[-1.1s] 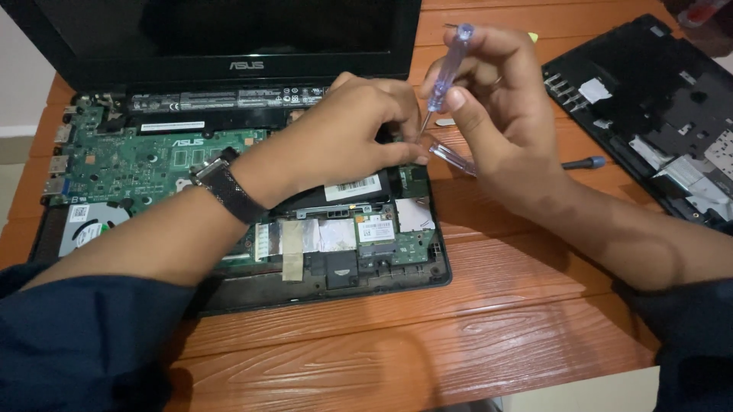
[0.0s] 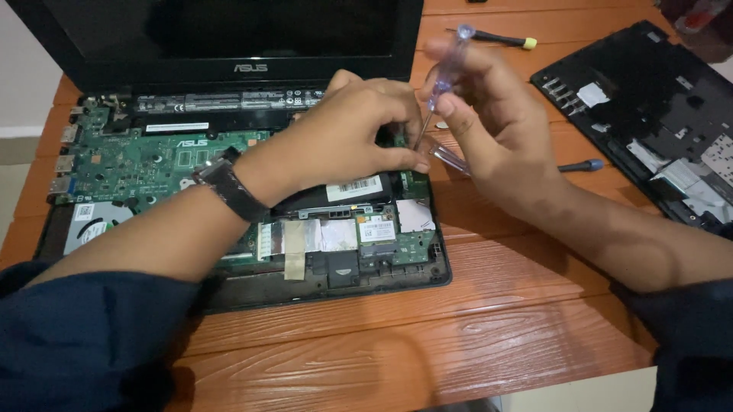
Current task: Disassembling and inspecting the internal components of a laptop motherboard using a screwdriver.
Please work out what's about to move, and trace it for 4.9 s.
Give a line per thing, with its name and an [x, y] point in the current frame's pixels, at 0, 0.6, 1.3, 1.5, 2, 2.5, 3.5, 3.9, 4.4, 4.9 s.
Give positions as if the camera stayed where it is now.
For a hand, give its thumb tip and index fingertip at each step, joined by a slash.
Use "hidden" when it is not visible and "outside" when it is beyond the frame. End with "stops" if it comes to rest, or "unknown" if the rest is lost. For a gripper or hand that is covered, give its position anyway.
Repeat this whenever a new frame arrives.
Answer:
left hand: [430, 171]/[410, 156] [432, 170]/[408, 163] [427, 168]/[421, 153] [424, 167]/[412, 160] [418, 176]/[409, 164] [418, 175]/[402, 167] [418, 171]/[417, 148] [431, 154]/[412, 154] [434, 152]/[422, 149] [439, 148]/[431, 143]
right hand: [440, 99]/[431, 48] [440, 99]/[424, 64] [439, 100]/[431, 55] [445, 98]/[449, 34] [445, 95]/[442, 40] [428, 112]/[418, 87] [435, 109]/[442, 48] [437, 108]/[462, 32] [458, 96]/[435, 46] [439, 102]/[456, 36]

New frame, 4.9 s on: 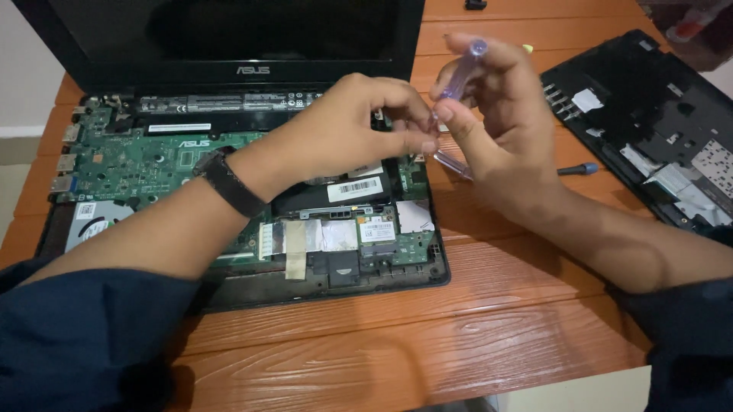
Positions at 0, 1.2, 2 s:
clear purple-handled screwdriver: [454, 89] [461, 74] [455, 72]
left hand: [440, 149]/[432, 145] [375, 95]/[381, 104] [361, 100]/[384, 96]
right hand: [440, 104]/[458, 41] [464, 80]/[459, 48] [455, 81]/[448, 59]

